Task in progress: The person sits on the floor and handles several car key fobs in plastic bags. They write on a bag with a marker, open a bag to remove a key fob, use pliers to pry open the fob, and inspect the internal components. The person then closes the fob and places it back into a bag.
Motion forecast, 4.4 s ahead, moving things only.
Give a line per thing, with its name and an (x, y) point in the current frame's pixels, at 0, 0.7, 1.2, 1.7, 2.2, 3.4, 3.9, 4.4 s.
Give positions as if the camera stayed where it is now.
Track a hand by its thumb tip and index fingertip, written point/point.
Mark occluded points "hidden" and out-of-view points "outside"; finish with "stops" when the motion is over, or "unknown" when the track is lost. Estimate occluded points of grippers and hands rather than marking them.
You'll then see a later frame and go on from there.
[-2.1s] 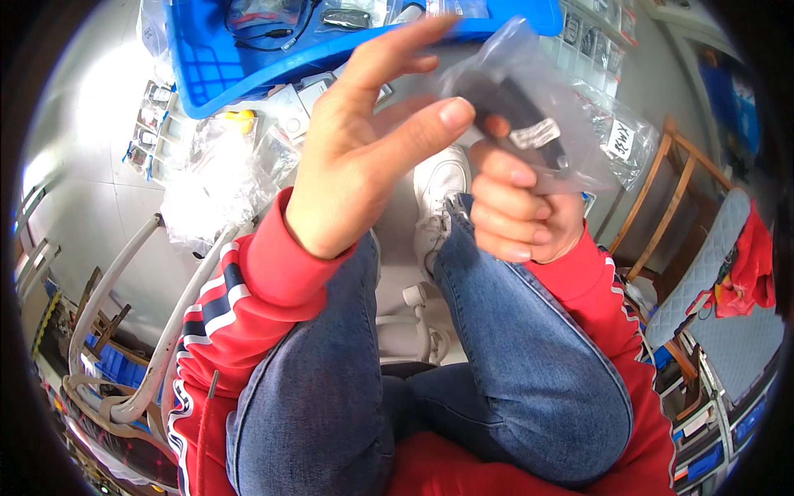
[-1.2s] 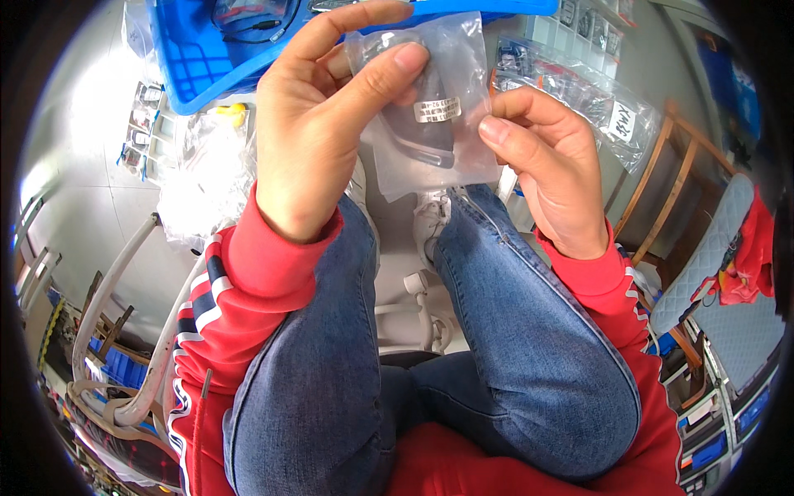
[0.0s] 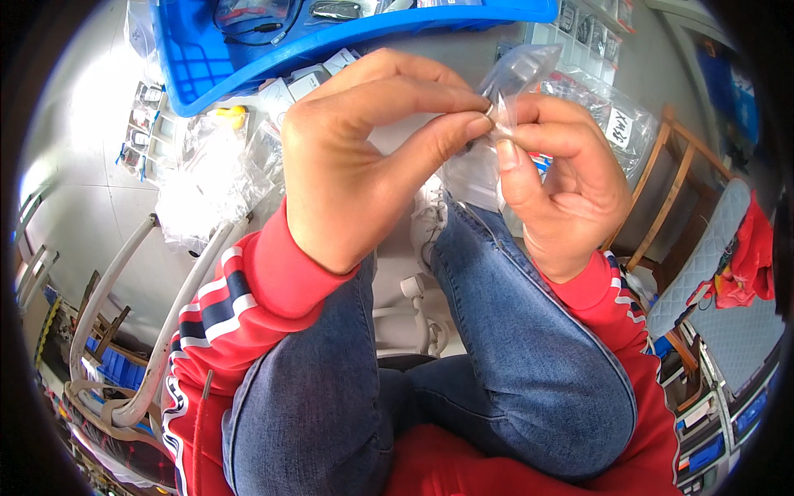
small clear zip bag: (496, 122) (495, 104) (481, 84) (479, 89) (467, 88) (478, 95) (515, 94) (508, 95)
black car key fob: (496, 99) (502, 84) (467, 72) (472, 74) (462, 70) (461, 91) (492, 89) (483, 85)
small white printed label: (477, 101) (479, 97) (479, 100) (477, 100) hidden hidden (513, 89) (510, 81)
left hand: (456, 127)/(466, 106) (442, 116)/(453, 97) (444, 116)/(441, 91) (444, 119)/(446, 94) (436, 118)/(438, 101) (458, 114)/(444, 105) (413, 82)/(415, 78) (402, 112)/(401, 111)
right hand: (495, 146)/(512, 134) (493, 138)/(504, 127) (510, 140)/(517, 117) (499, 139)/(507, 119) unknown

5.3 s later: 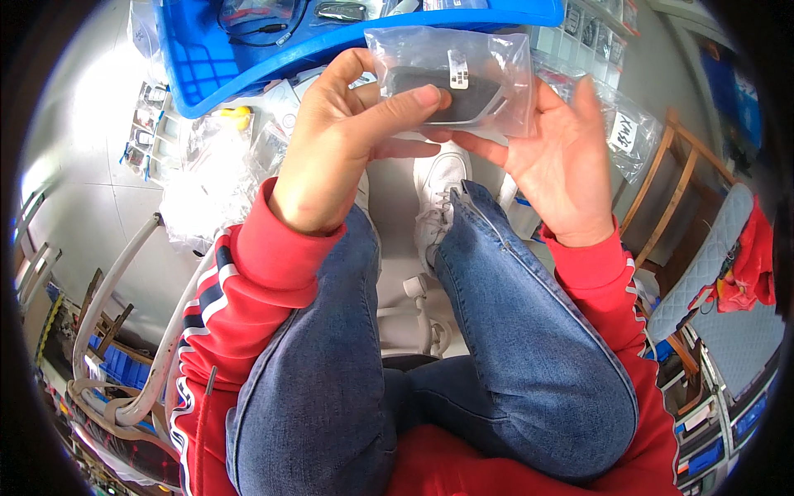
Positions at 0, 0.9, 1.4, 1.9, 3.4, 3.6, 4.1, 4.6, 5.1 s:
small clear zip bag: (452, 84) (489, 87) (502, 93) (492, 90) (487, 85) (490, 87) (490, 94) (493, 100) (495, 99)
black car key fob: (447, 95) (472, 109) (489, 114) (480, 110) (468, 102) (477, 102) (481, 108) stops
small white printed label: (458, 71) (472, 98) (468, 97) (463, 96) (461, 89) (471, 87) (464, 102) (468, 106) (470, 105)
left hand: (436, 94)/(414, 59) (441, 121)/(458, 82) (452, 127)/(481, 93) (449, 123)/(456, 93) (441, 118)/(452, 77) (455, 123)/(471, 66) (451, 134)/(460, 95) (449, 123)/(460, 103) (445, 121)/(457, 104)
right hand: (561, 73)/(499, 59) (495, 120)/(504, 64) (496, 111)/(508, 79) (512, 109)/(524, 75) (513, 103)/(508, 74) (514, 105)/(503, 70) (495, 122)/(492, 75) (489, 119)/(491, 83) (485, 124)/(493, 84)

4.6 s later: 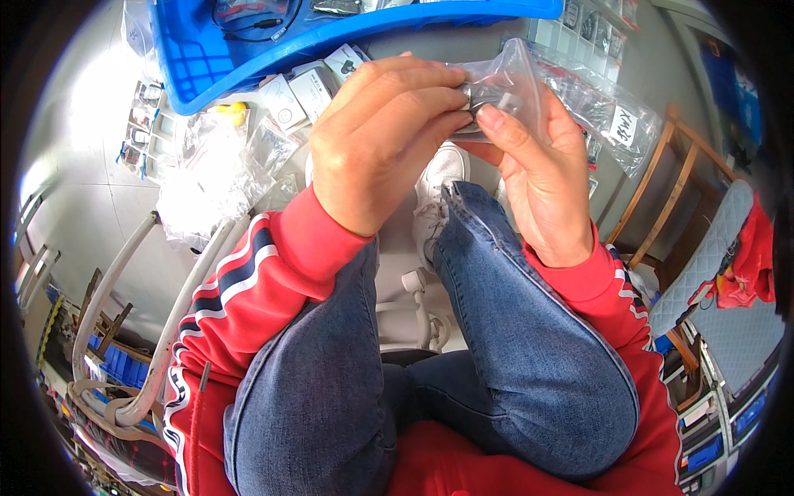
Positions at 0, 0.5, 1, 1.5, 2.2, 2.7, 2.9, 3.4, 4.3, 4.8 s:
small white printed label: (465, 98) (467, 97) (465, 100) (463, 100) (464, 86) (474, 101) stops
left hand: (446, 115)/(457, 95) (442, 114)/(453, 96) (442, 111)/(445, 97) (447, 118)/(450, 98) (429, 101)/(440, 80) (469, 124)/(461, 99) (456, 121)/(456, 96) (450, 118)/(452, 86) (451, 123)/(458, 94) (449, 120)/(454, 95)

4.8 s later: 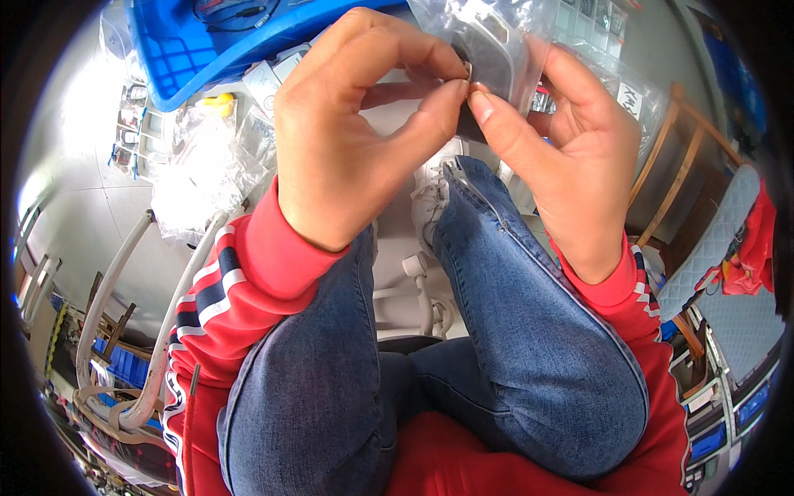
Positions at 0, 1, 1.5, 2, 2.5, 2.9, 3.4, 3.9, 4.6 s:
small clear zip bag: (484, 60) (484, 59) (496, 61) (487, 55) (489, 60) (507, 56) (491, 49) (523, 50) (507, 36)
black car key fob: (484, 74) (484, 72) (496, 73) (482, 67) (489, 75) (520, 67) (485, 69) (528, 62) (505, 57)
small white printed label: (468, 72) (464, 73) (470, 66) (462, 72) (466, 79) (512, 47) (464, 40) (404, 37) hidden
left hand: (438, 94)/(442, 66) (461, 97)/(462, 76) (452, 87)/(447, 48) (444, 86)/(442, 68) (460, 93)/(462, 74) (410, 58)/(414, 40) (480, 95)/(467, 71) (397, 56)/(383, 50) (418, 158)/(422, 152)
right hand: (483, 110)/(499, 31) (483, 106)/(495, 25) (507, 107)/(499, 23) (501, 106)/(514, 27) (500, 107)/(479, 32) (541, 77)/(519, 30) (509, 109)/(499, 32) (563, 78)/(533, 33) (530, 73)/(514, 31)

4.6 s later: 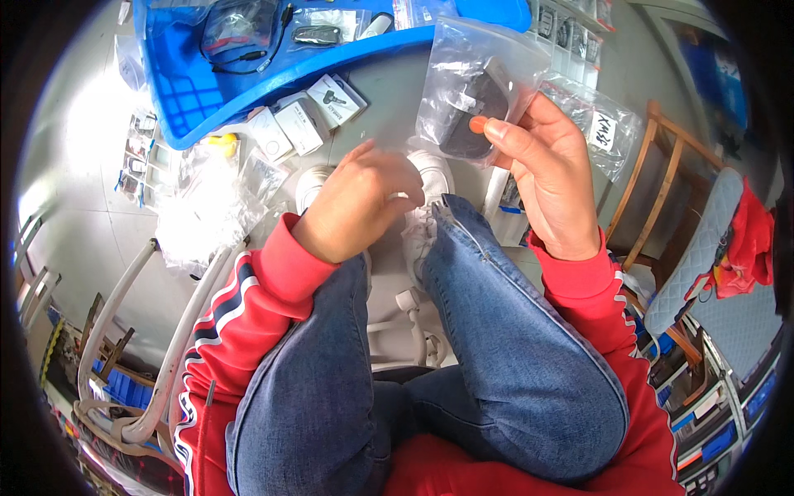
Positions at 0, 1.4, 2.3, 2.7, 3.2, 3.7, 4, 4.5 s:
small clear zip bag: (478, 89) (381, 126) (416, 153) (422, 155) (413, 198) outside outside outside
black car key fob: (476, 109) (408, 145) (408, 150) (441, 239) (500, 447) outside outside outside
left hand: (406, 201)/(409, 195) (328, 88)/(341, 84) (424, 176)/(411, 185) (430, 198)/(414, 199) (420, 202)/(402, 214) outside outside outside
right hand: (497, 123)/(484, 83) (445, 139)/(423, 137) (457, 122)/(435, 123) (424, 172)/(417, 191) (420, 190)/(419, 210) outside outside outside

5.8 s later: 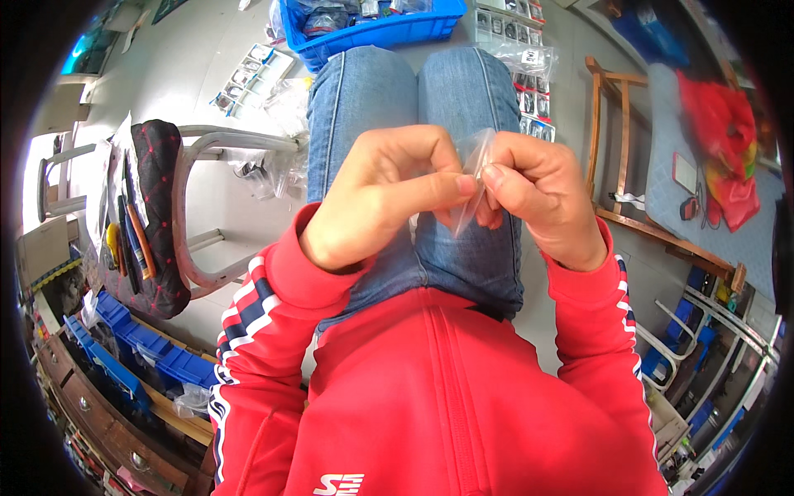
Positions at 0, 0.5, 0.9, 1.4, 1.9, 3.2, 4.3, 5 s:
small clear zip bag: (471, 180) (466, 134) (452, 154) (444, 152) (480, 109) (431, 114) (379, 129) (379, 129)
black car key fob: hidden (450, 125) (446, 133) (440, 144) (449, 113) (526, 98) (432, 165) (135, 254)
left hand: (472, 183)/(452, 200) (464, 182)/(457, 194) (472, 221)/(441, 211) (420, 141)/(393, 152) (453, 136)/(457, 62) (445, 126)/(442, 33) (385, 111)/(468, 99) (145, 239)/(129, 236)
right hand: (485, 171)/(487, 199) (472, 162)/(465, 202) (464, 180)/(468, 222) (475, 154)/(491, 185) (532, 104)/(533, 120) (555, 146)/(505, 122) (525, 113)/(543, 64) (253, 275)/(222, 243)

